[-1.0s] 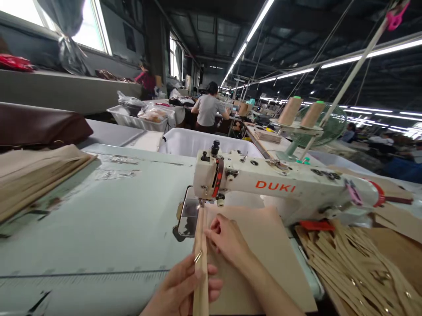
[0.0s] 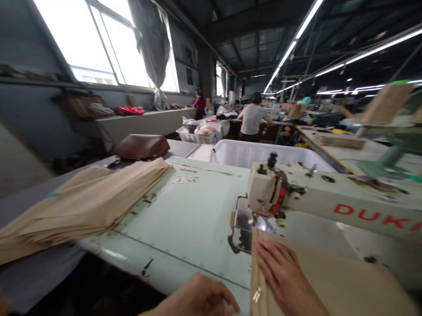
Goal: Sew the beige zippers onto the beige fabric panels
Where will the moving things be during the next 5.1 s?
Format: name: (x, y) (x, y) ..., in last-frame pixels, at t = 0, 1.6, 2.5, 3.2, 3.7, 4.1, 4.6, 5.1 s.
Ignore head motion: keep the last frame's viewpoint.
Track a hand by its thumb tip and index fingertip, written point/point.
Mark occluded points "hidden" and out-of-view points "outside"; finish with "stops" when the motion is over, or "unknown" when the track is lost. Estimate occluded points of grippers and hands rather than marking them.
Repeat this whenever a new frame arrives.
beige zipper with metal slider: (257, 285) (250, 289) (263, 279) (254, 288) (254, 292) (255, 295) (255, 286) (256, 269)
plain beige fabric panel: (330, 281) (332, 315) outside outside outside outside (328, 299) (321, 275)
beige fabric panel with zipper slot: hidden hidden (220, 273) (212, 279) (211, 278) (212, 276) (213, 257) (216, 244)
right hand: (257, 262)/(251, 243) (255, 263)/(249, 243) (262, 279)/(250, 244) (262, 274)/(251, 249) (263, 273)/(250, 250) (262, 273)/(251, 247) (262, 249)/(251, 232) (262, 242)/(251, 225)

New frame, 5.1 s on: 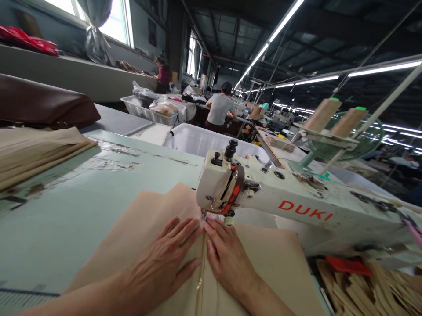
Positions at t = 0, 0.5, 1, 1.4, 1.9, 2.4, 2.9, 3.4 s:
beige zipper with metal slider: (200, 279) (200, 275) (198, 294) (197, 306) outside (194, 298) (192, 308) (198, 297)
plain beige fabric panel: (264, 272) (264, 267) outside outside outside outside outside (275, 314)
beige fabric panel with zipper slot: (152, 256) (153, 256) (134, 303) outside outside outside outside outside
left hand: (194, 258)/(205, 230) (193, 255)/(206, 228) outside outside unknown
right hand: (213, 243)/(203, 224) (212, 240)/(204, 222) outside outside outside outside outside outside

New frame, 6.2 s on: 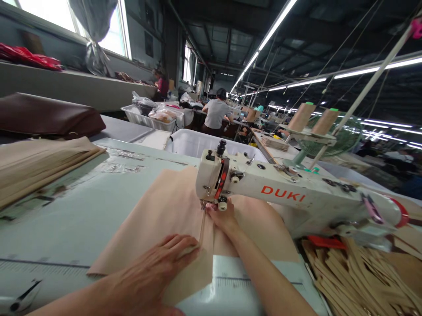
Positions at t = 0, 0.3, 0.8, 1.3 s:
plain beige fabric panel: (257, 228) (255, 227) (254, 220) (251, 214)
beige fabric panel with zipper slot: (162, 230) (162, 225) (170, 208) (174, 196)
left hand: outside/(202, 253) outside/(202, 251) (187, 282)/(205, 231) (192, 254)/(207, 216)
right hand: (210, 204)/(211, 206) (212, 222)/(205, 217) (219, 223)/(206, 217) (220, 221)/(207, 214)

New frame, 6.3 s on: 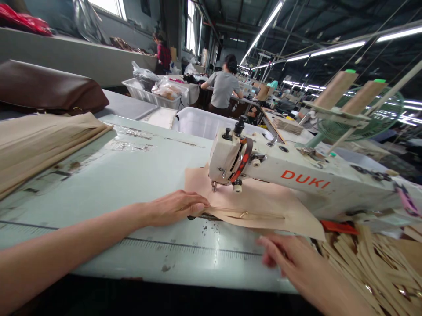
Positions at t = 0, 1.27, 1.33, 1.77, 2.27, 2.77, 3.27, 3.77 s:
beige zipper with metal slider: (245, 215) (245, 199) (246, 198) (246, 198) (246, 199) (254, 196) (252, 197) (253, 193)
beige fabric panel with zipper slot: (254, 202) (240, 188) stops
left hand: (204, 206)/(212, 207) (206, 216)/(217, 194) stops

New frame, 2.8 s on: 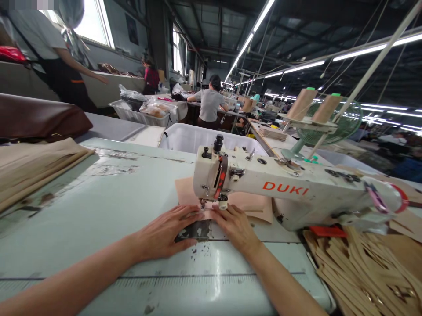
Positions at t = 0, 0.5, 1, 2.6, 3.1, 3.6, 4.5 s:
beige zipper with metal slider: (244, 211) (242, 211) (243, 208) hidden hidden (203, 266) (201, 264)
beige fabric panel with zipper slot: (231, 202) (231, 204) (231, 201) hidden hidden (242, 292) (241, 292)

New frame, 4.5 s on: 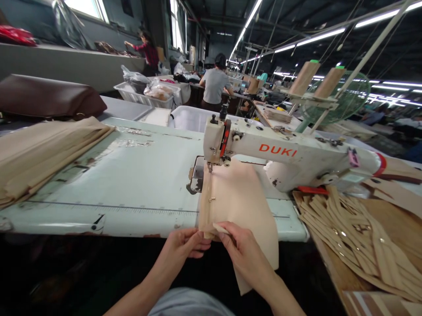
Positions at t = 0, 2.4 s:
beige fabric panel with zipper slot: (239, 215) (237, 191)
left hand: (207, 229)/(211, 236) (207, 209)/(214, 183)

